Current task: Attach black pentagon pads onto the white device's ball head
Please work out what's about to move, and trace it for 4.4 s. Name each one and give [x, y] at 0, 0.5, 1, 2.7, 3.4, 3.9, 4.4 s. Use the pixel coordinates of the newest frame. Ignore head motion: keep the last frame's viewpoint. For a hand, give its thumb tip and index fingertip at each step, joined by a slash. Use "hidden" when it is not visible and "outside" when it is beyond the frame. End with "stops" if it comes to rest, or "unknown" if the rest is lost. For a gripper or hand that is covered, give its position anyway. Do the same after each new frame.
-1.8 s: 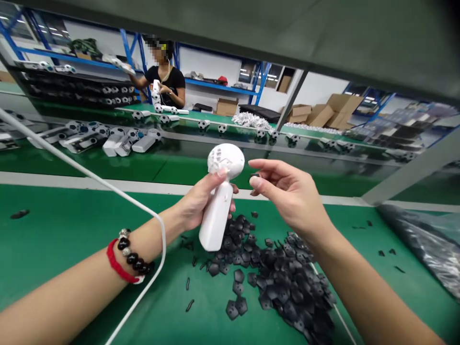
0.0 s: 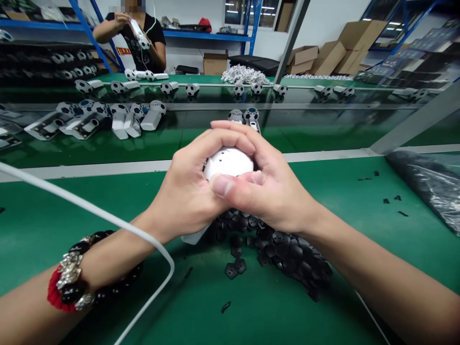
white device with ball head: [219, 182] [199, 181] [204, 184] [177, 209] [186, 224] [176, 118] [195, 156]
black pentagon pad: hidden hidden [242, 132] [202, 222] [228, 241] hidden hidden
left hand: [265, 167]/[253, 160] [220, 126]/[212, 130] [231, 118]/[228, 147] [203, 233]/[212, 172] unknown
right hand: [202, 178]/[205, 127] [249, 195]/[252, 194] [242, 127]/[238, 135] unknown

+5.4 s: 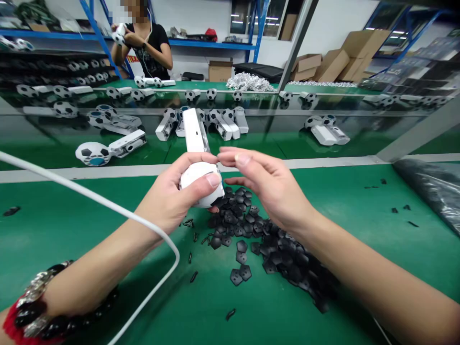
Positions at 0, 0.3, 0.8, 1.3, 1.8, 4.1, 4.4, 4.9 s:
white device with ball head: [199, 158] [202, 148] [188, 119] [188, 111] [204, 158] [206, 156] [205, 157] [218, 164]
black pentagon pad: hidden [220, 190] [214, 197] [219, 192] [215, 199] hidden hidden hidden
left hand: [227, 173]/[217, 164] [220, 185]/[225, 172] [237, 206]/[216, 179] [240, 203]/[221, 171] [231, 192]/[218, 166] [230, 189]/[222, 185] [225, 186]/[224, 179] [247, 210]/[238, 192]
right hand: [227, 160]/[210, 159] [209, 184]/[203, 161] [198, 212]/[199, 151] [210, 189]/[201, 153] [234, 197]/[239, 193] [211, 191]/[199, 179] [207, 191]/[201, 175] [206, 213]/[205, 180]

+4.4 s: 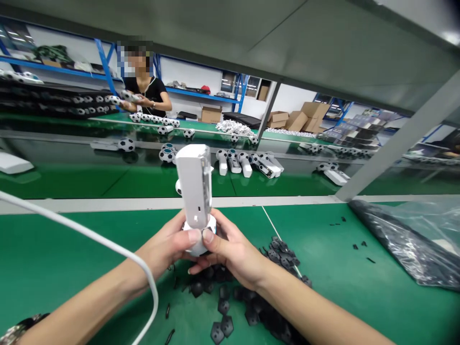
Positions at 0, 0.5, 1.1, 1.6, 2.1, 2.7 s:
white device with ball head: [196, 199] [207, 207] [177, 193] [179, 201] [174, 203] [169, 198]
black pentagon pad: hidden hidden hidden [223, 214] [208, 224] [184, 240]
left hand: [211, 228]/[211, 218] [230, 251]/[223, 232] [209, 223]/[196, 207] [212, 232]/[206, 211] [204, 216]/[203, 199] [179, 208]/[190, 198]
right hand: [196, 234]/[190, 214] [194, 255]/[193, 220] [220, 226]/[222, 231] [220, 214]/[214, 220] [209, 220]/[195, 221] [177, 269]/[187, 217]

